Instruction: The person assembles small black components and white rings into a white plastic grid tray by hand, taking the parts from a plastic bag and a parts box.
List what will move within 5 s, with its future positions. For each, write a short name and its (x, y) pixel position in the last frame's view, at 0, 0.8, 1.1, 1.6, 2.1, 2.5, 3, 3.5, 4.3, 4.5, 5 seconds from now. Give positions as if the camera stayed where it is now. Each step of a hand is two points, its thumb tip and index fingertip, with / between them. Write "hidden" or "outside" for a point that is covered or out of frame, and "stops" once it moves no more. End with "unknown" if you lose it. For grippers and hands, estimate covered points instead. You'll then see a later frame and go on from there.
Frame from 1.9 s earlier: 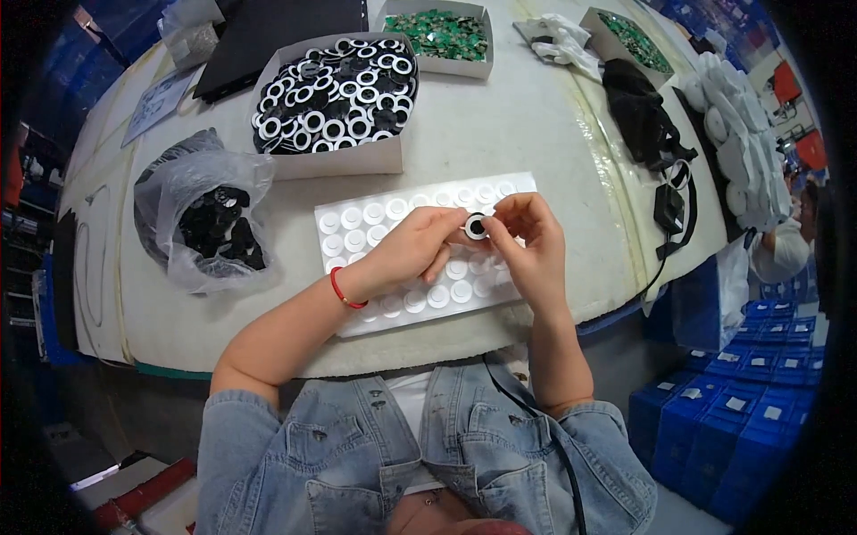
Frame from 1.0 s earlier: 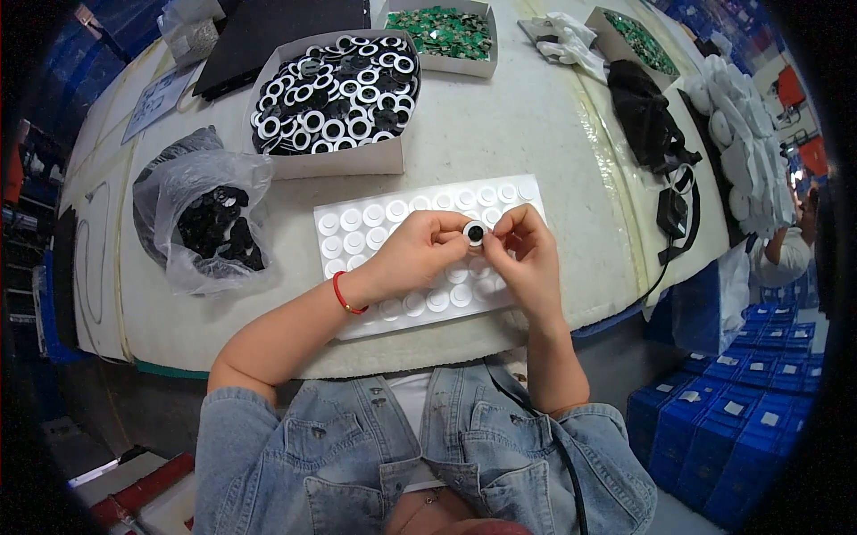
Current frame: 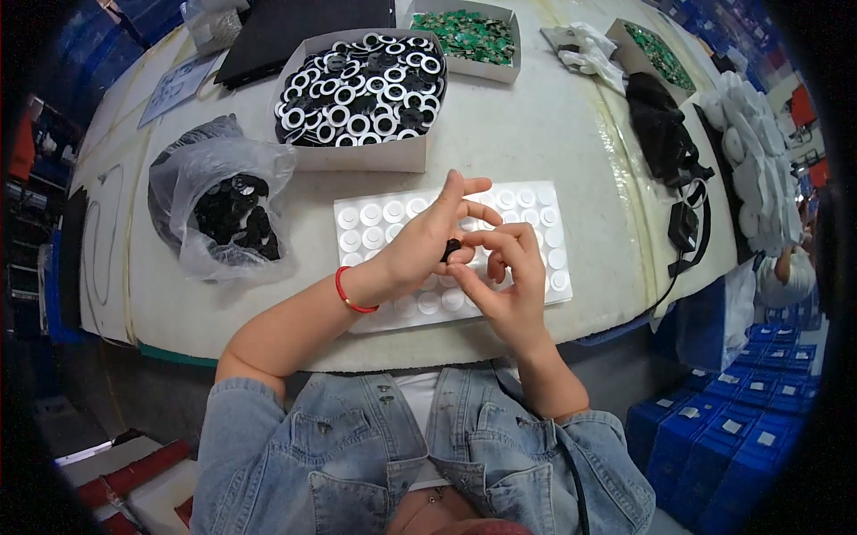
white adhesive ring: hidden hidden hidden hidden hidden (576, 294) (501, 246) (502, 245) (501, 249) (497, 244) hidden
left hand: (450, 166)/(488, 190) (497, 229)/(516, 236) (490, 231)/(503, 225) (486, 220)/(498, 220) (490, 227)/(500, 225) (495, 235)/(506, 230) (494, 233)/(510, 237) (497, 253)/(513, 240) (494, 261)/(511, 234) (493, 254)/(508, 229) (351, 98)/(357, 72)
right hand: (456, 268)/(471, 238) (501, 245)/(503, 228) (544, 243)/(545, 231) (569, 265)/(570, 256) (562, 254)/(566, 252) (579, 289)/(583, 287) (512, 236)/(521, 237) (513, 233)/(522, 236) (506, 256)/(520, 240) (496, 258)/(514, 242) (488, 342)/(477, 326)

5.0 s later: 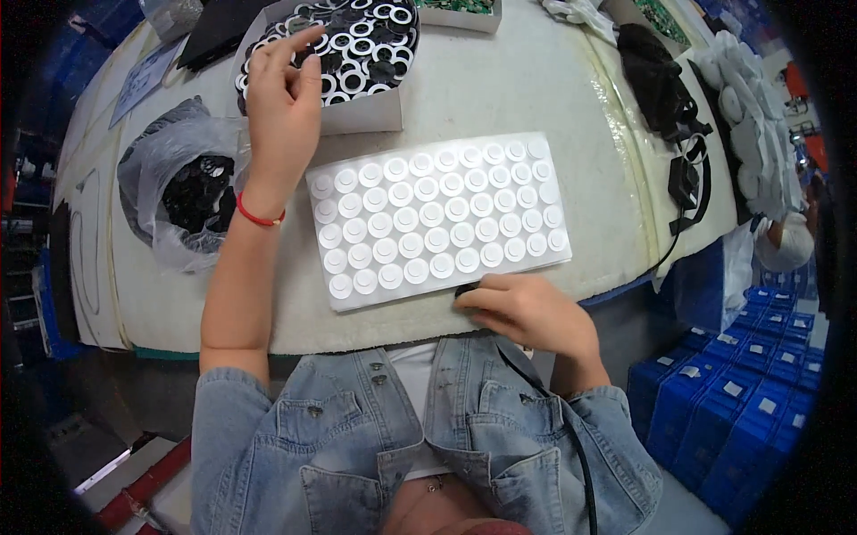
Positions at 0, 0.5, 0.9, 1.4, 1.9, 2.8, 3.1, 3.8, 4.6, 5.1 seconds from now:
small black disc: (466, 290) (482, 264) (496, 240) (492, 206) (490, 205) (491, 211) (493, 210) hidden hidden hidden
small black disc: hidden hidden hidden hidden hidden hidden hidden hidden (445, 180) (462, 181)
left hand: (316, 58)/(321, 30) (465, 177)/(483, 178) (489, 246)/(499, 239) (484, 209)/(494, 207) (483, 206)/(495, 206) (485, 217)/(498, 211) (485, 218)/(497, 209) (314, 61)/(315, 35) (444, 183)/(468, 169) (457, 177)/(478, 173)
right hand: (484, 312)/(472, 295) (485, 319)/(487, 300) (514, 252)/(524, 243) (556, 188)/(559, 183) (561, 234)/(568, 230) (502, 199)/(514, 193) (505, 199)/(517, 194) (546, 182)/(558, 189) (540, 159)/(543, 151) (538, 163)/(544, 167)

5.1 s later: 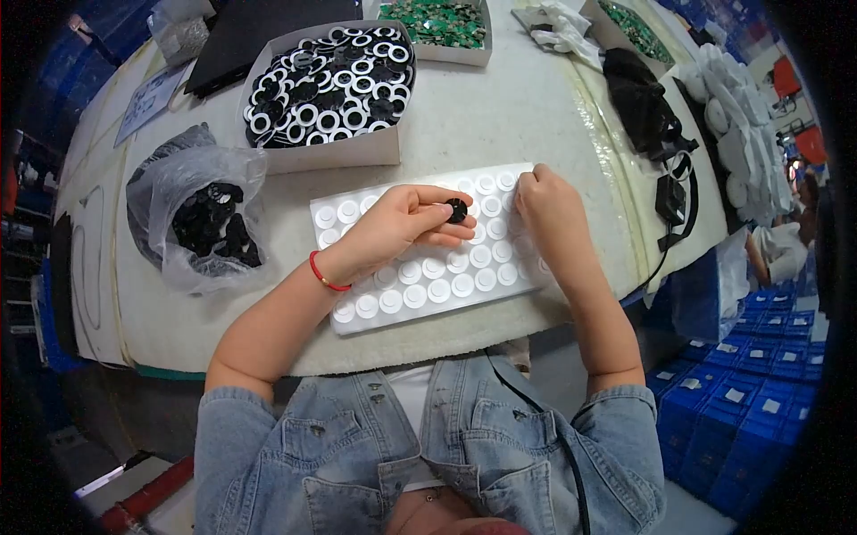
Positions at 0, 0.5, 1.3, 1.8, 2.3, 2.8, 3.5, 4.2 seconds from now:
white adhesive ring: hidden hidden hidden hidden hidden (516, 195) (461, 200) (456, 204)
right hand: (527, 190)/(532, 193) (534, 180)/(540, 176) (531, 176)/(538, 176) (544, 195)/(543, 186) (547, 209)/(543, 200) (524, 197)/(526, 186) (471, 189)/(476, 187) (464, 211)/(474, 198)

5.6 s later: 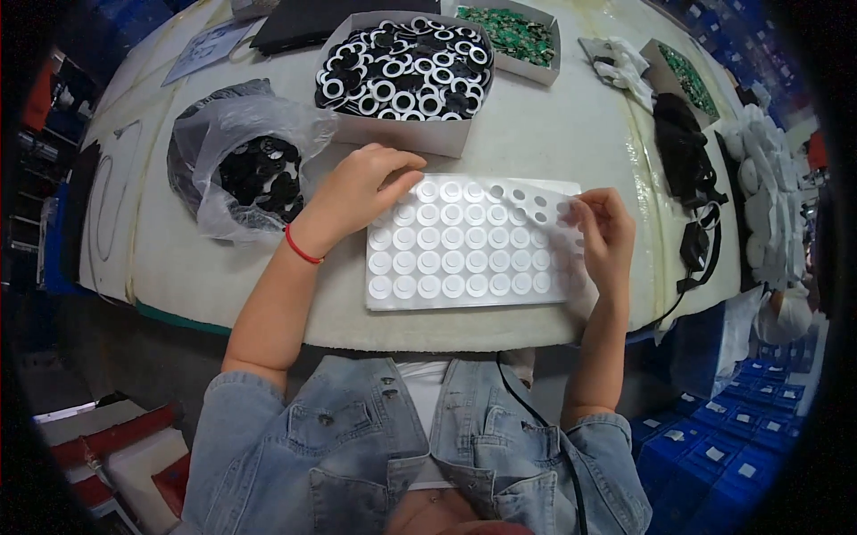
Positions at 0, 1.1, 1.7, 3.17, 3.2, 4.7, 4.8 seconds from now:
perforated translucent backing sheet: (477, 241) (498, 228) (709, 374) hidden hidden hidden hidden
left hand: (415, 177)/(418, 162) (418, 167)/(416, 170) (384, 137)/(391, 143) (307, 164)/(284, 142) (312, 164)/(288, 144) (254, 136)/(243, 128) (264, 131)/(256, 142)
right hand: (577, 202)/(578, 202) (623, 211)/(621, 197) (691, 410)/(696, 405) (665, 152)/(664, 140) (658, 147)/(656, 137) (546, 153)/(537, 149) (541, 155)/(533, 152)

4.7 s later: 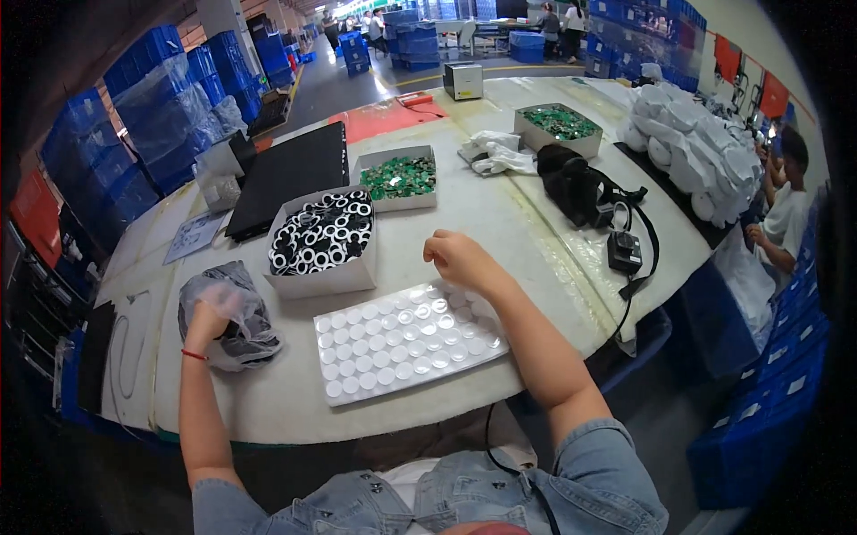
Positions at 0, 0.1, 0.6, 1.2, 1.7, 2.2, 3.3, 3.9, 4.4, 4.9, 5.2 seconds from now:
handful of black discs: hidden (239, 313) (306, 317) (345, 320) (344, 320) (304, 325) (287, 332) (289, 344) (290, 333) stops
small black disc: hidden hidden hidden hidden (367, 307) (323, 300) hidden hidden hidden hidden hidden
left hand: (239, 300)/(231, 295) (244, 295)/(241, 303) (312, 279)/(324, 293) (348, 281)/(359, 298) (348, 283)/(365, 288) (307, 285)/(331, 310) (289, 305)/(302, 316) (300, 316)/(313, 332) (295, 303)/(308, 315) (309, 317)/(316, 326) (305, 313)/(310, 321)
right hand: (441, 258)/(432, 258) (436, 261)/(428, 262) (394, 299)/(389, 294) (358, 313)/(369, 315) (368, 311)/(371, 308) (340, 304)/(334, 297) (336, 321)/(337, 317) (335, 327)/(334, 321) (337, 317)/(334, 313) (335, 327)/(332, 321) (334, 324)/(331, 319)

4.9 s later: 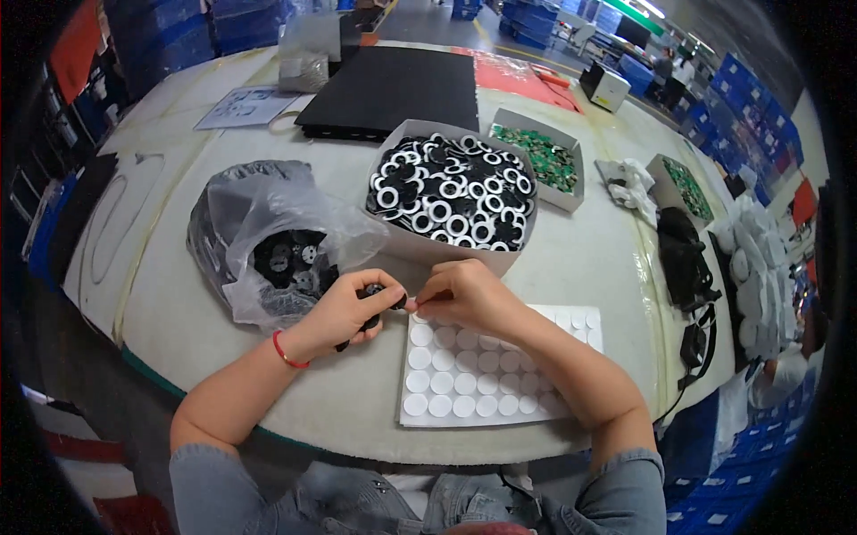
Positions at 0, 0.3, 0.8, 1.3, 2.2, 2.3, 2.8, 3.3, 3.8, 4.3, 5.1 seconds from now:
handful of black discs: (367, 310) (364, 300) (369, 299) (373, 305) (373, 332) (372, 332) (375, 332) (380, 319) stops
small black disc: (398, 300) (391, 290) (398, 302) (399, 304) (401, 309) (401, 306) (408, 298) (418, 293) (415, 298) (413, 298) hidden
left hand: (400, 291)/(400, 303) (393, 281)/(393, 292) (400, 295)/(398, 302) (406, 304)/(404, 308) (403, 310)/(412, 307) (403, 307)/(412, 305) (395, 292)/(414, 297) (411, 301)/(423, 294) (409, 306)/(423, 300) (409, 307)/(418, 305) (409, 309)/(417, 314)
right hand: (427, 314)/(424, 303) (423, 307)/(421, 298) (421, 307)/(423, 295) (447, 343)/(437, 334) (411, 307)/(411, 295) (413, 305)/(413, 294) (420, 297)/(421, 285) (424, 287)/(429, 284) (426, 288)/(429, 284) (421, 306)/(429, 288) (441, 280)/(450, 274)

